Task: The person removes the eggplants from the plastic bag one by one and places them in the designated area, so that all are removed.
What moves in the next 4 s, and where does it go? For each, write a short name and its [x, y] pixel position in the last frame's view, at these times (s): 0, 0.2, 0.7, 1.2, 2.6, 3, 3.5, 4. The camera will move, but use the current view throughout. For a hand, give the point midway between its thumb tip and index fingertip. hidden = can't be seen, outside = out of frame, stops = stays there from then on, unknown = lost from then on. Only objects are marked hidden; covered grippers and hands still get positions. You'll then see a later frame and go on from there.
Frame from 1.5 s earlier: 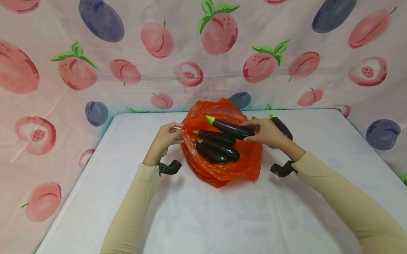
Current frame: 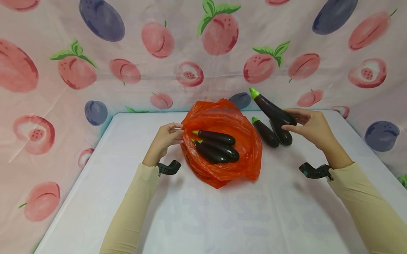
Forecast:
dark purple eggplant: [274, 110] [280, 109] [291, 109] [294, 113] [298, 124] [297, 127] [295, 128] [294, 129]
right hand: [283, 120] [289, 119] [298, 119] [300, 121] [303, 129] [303, 131] [301, 132] [300, 132]

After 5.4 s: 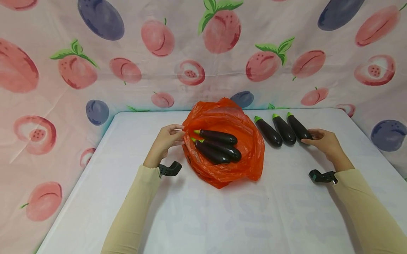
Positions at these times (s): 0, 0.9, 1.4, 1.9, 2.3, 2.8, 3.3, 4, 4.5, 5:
right hand: [305, 135] [305, 135] [304, 133] [306, 134] [308, 132] [313, 128] [315, 124] [302, 122] [284, 123] [270, 123]

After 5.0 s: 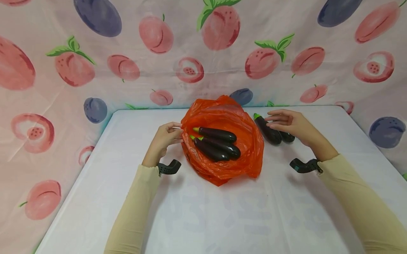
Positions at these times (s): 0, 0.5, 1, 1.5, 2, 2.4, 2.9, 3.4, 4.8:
right hand: [269, 120] [255, 119] [243, 119] [232, 122] [228, 123] [227, 127] [226, 131] [225, 132] [227, 134]

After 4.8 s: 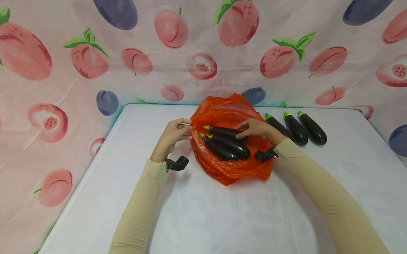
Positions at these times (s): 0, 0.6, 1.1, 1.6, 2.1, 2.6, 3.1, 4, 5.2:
dark purple eggplant: [226, 133] [230, 131] [232, 130] [236, 131] [242, 130] [247, 127] [256, 120] [283, 113] [326, 114]
right hand: [237, 134] [240, 133] [243, 132] [247, 134] [254, 133] [259, 131] [267, 126] [292, 120] [333, 123]

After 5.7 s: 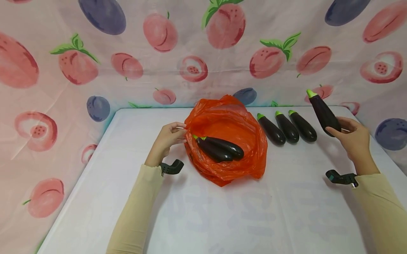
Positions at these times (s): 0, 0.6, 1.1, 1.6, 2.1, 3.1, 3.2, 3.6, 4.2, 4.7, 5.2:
dark purple eggplant: [325, 114] [325, 117] [323, 120] [318, 126] stops
right hand: [330, 121] [329, 123] [329, 126] [329, 128] [328, 129] [322, 131] [322, 130] [324, 129] [328, 124] [316, 119] [295, 119]

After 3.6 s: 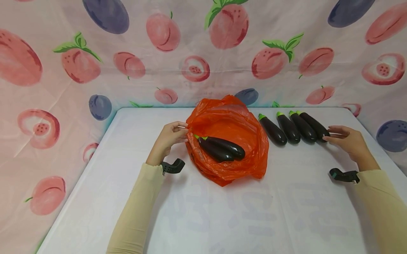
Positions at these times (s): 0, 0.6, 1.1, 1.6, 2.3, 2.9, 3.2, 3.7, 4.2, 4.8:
right hand: [326, 130] [330, 125] [318, 120] [297, 120] [271, 121] [249, 125] [241, 130] [234, 134] [229, 137] [227, 140]

